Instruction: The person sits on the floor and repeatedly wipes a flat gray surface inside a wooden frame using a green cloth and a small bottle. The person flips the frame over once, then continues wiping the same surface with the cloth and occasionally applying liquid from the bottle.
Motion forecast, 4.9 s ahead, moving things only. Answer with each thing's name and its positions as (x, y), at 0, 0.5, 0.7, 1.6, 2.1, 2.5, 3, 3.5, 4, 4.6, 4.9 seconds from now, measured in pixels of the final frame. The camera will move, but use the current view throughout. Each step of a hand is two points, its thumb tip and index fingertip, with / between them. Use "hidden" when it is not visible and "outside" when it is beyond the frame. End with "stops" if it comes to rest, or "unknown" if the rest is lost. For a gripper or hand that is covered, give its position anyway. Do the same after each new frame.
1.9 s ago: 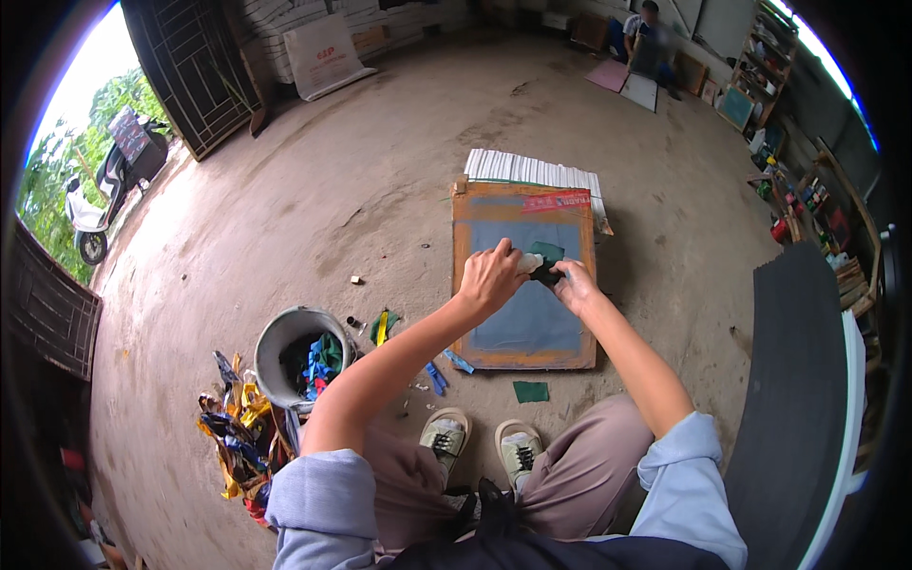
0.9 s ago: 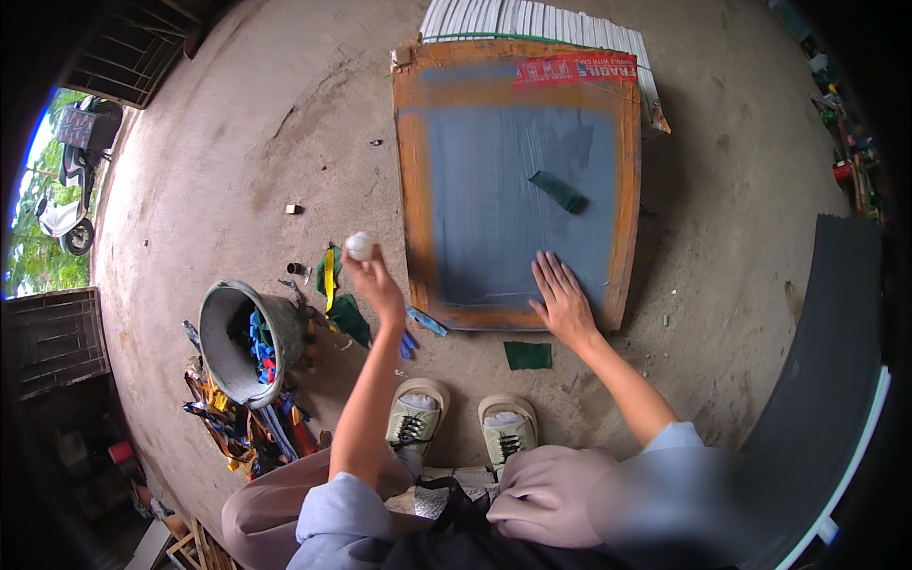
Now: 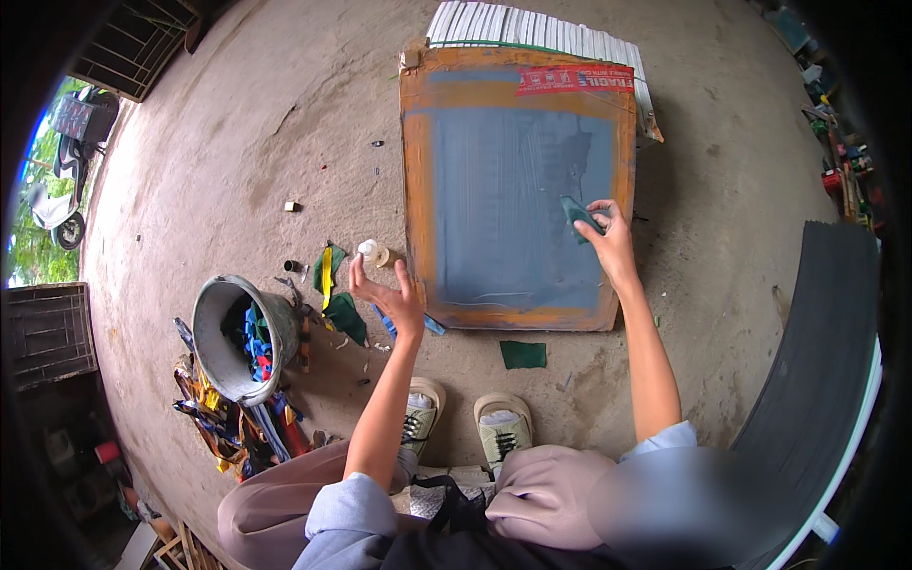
dark green wiping cloth: (579, 218) (599, 204) (570, 233) (548, 283) (557, 167) (565, 165) (564, 256) (561, 267) (564, 150) (509, 159) (521, 212)
left hand: (396, 263)/(357, 256) (438, 261)/(400, 244) (448, 259)/(414, 238) (464, 261)/(453, 232) (458, 260)/(452, 233) (461, 260)/(456, 234) (453, 265)/(450, 242) (457, 259)/(453, 238) (464, 264)/(459, 243) (461, 265)/(457, 244) (474, 269)/(468, 238)
right hand: (573, 222)/(583, 210) (595, 221)/(603, 197) (579, 259)/(582, 234) (543, 306)/(545, 275) (554, 199)/(560, 168) (562, 193)/(571, 161) (557, 272)/(559, 243) (552, 281)/(562, 249) (566, 178)/(576, 148) (516, 192)/(521, 160) (533, 233)/(520, 206)

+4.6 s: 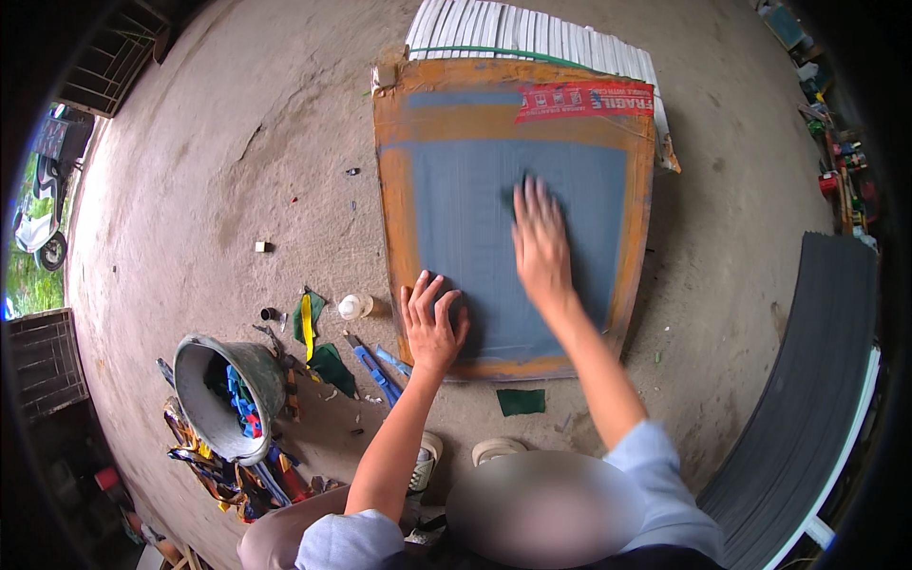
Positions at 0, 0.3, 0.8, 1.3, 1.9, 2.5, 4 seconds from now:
dark green wiping cloth: (519, 197) (530, 258) (530, 218) (552, 137) (555, 348) (553, 359) (553, 359)
light blue rag: (393, 362) (393, 362) (393, 362) (393, 362) (393, 362) (420, 359) (527, 305)
left hand: (461, 308)/(456, 290) (475, 313)/(469, 283) (474, 313)/(469, 281) (482, 313)/(481, 279) (454, 366)/(445, 346) (422, 350)/(409, 345) (484, 298)/(469, 272)
right hand: (523, 229)/(531, 193) (541, 274)/(528, 245) (529, 234)/(526, 199) (542, 170)/(549, 132) (565, 353)/(549, 333) (452, 359)/(449, 342) (528, 296)/(529, 281)

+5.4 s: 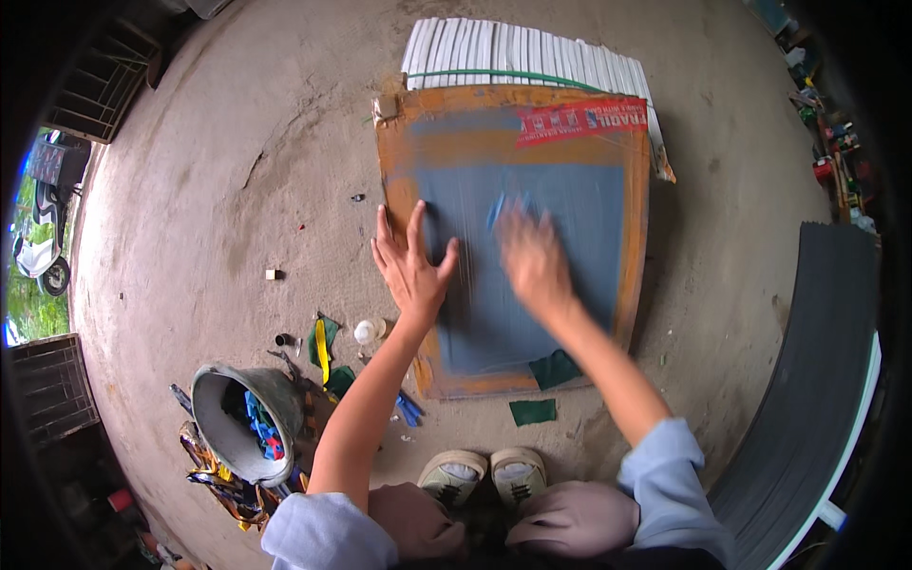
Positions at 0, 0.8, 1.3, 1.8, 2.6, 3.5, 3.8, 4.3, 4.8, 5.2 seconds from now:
light blue rag: (506, 211) (549, 117) (633, 138) (569, 170) (582, 275) (502, 222) (530, 127) (439, 231) (501, 338) (491, 352)
left hand: (455, 237)/(418, 201) (473, 238)/(449, 195) (496, 270)/(491, 215) (492, 270)/(485, 213) (486, 268)/(479, 214) (451, 264)/(443, 226) (448, 262)/(445, 227) (399, 257)/(397, 236) (462, 325)/(435, 288) (480, 354)/(436, 294)
right hand: (523, 223)/(520, 190) (544, 167)/(543, 134) (591, 183)/(604, 150) (550, 222)/(559, 186) (583, 296)/(582, 267) (510, 269)/(509, 233) (532, 192)/(526, 159) (485, 252)/(457, 235) (519, 349)/(499, 327) (504, 367)/(492, 341)

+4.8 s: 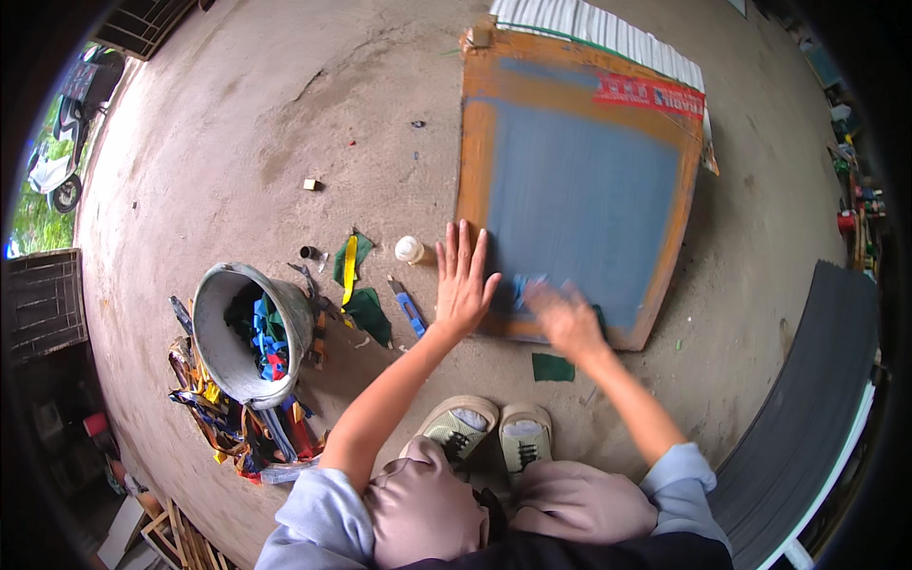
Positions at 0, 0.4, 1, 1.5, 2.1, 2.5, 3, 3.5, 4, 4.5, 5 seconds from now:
light blue rag: (529, 291) (520, 305) (556, 293) (576, 255) (569, 275) (579, 284) (617, 177) (629, 212) (628, 302) (647, 279) (520, 310)
left hand: (496, 269)/(477, 227) (504, 305)/(475, 235) (499, 316)/(476, 233) (498, 321)/(476, 237) unknown
right hand: (542, 307)/(529, 280) (524, 323)/(519, 294) (557, 313)/(553, 286) (575, 266)/(568, 251) (573, 277)/(567, 263) (579, 285)/(585, 273) (588, 211)/(604, 175) (614, 240)/(617, 211) (604, 328)/(615, 301) (601, 309)/(615, 282) (557, 315)/(550, 296)

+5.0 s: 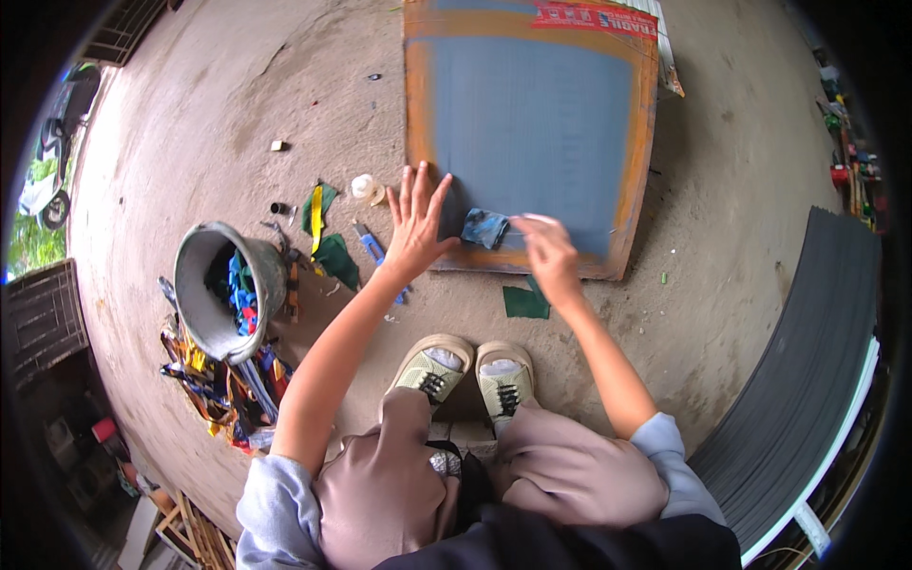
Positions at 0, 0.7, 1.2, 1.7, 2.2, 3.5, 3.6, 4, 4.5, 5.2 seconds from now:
dark green wiping cloth: (537, 286) (555, 233) (443, 241) (417, 287) (299, 266) (253, 390) stops
small green cloth rectangle: (524, 302) (524, 302) (524, 302) (516, 296) (464, 257) hidden hidden hidden hidden hidden
blue utility knife: (378, 254) (378, 254) (378, 254) (378, 254) (378, 254) (378, 254) (378, 254) (378, 254) (378, 254) (382, 217)
large dark green fabric scrap: hidden hidden hidden hidden hidden (278, 276) (261, 278) (193, 298) (321, 281) (314, 264)
left hand: (459, 243)/(453, 175) (410, 249)/(423, 196) (444, 244)/(447, 191) (415, 298)/(418, 270) (301, 282)/(284, 253) (250, 293)/(241, 288) (240, 297)/(232, 292) (169, 302)/(160, 271) (322, 271)/(313, 256) (298, 244)/(295, 230)
right hand: (530, 244)/(519, 223) (560, 205)/(565, 183) (521, 217)/(527, 193) (515, 303)/(523, 288) (473, 233)/(476, 227) (254, 254)/(253, 252) (243, 255)/(241, 253) (163, 264)/(161, 257) (390, 219)/(392, 210) (361, 195)/(374, 178)

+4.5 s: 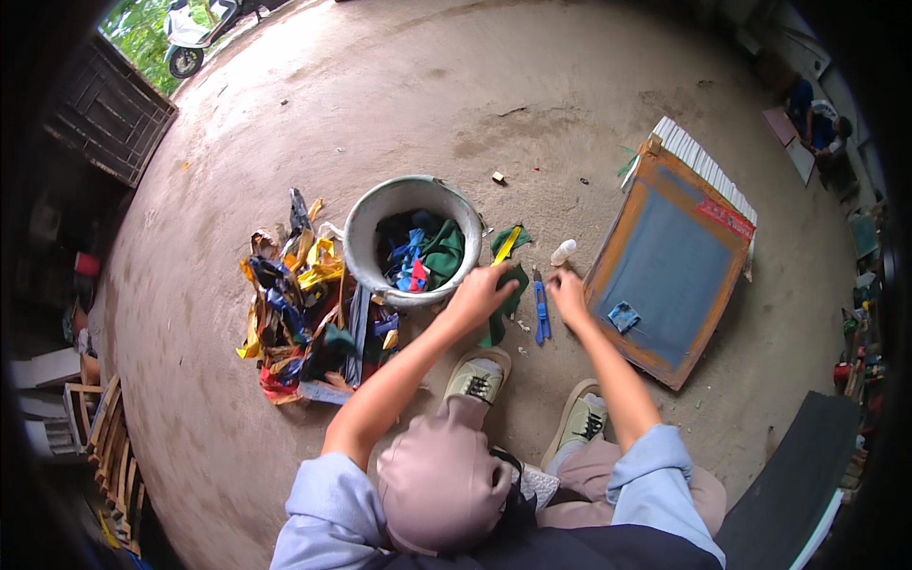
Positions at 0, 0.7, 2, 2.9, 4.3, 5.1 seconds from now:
blue utility knife: (542, 306) (589, 274) (670, 300) (620, 277) (546, 220) (560, 277)
large dark green fabric scrap: (507, 292) (545, 272) (581, 278) (566, 275) (452, 261) (438, 249)
small green fabric strip: hidden hidden hidden hidden (505, 226) (521, 261)
left hand: (519, 285)/(509, 271) (557, 253)/(542, 244) (603, 254)/(624, 227) (582, 251)/(608, 223) (427, 232)/(436, 203) (524, 259)/(506, 237)
right hand: (549, 283)/(552, 278) (577, 253)/(581, 249) (654, 289)/(666, 281) (624, 283)/(624, 277) (508, 229)/(524, 216) (537, 290)/(545, 278)

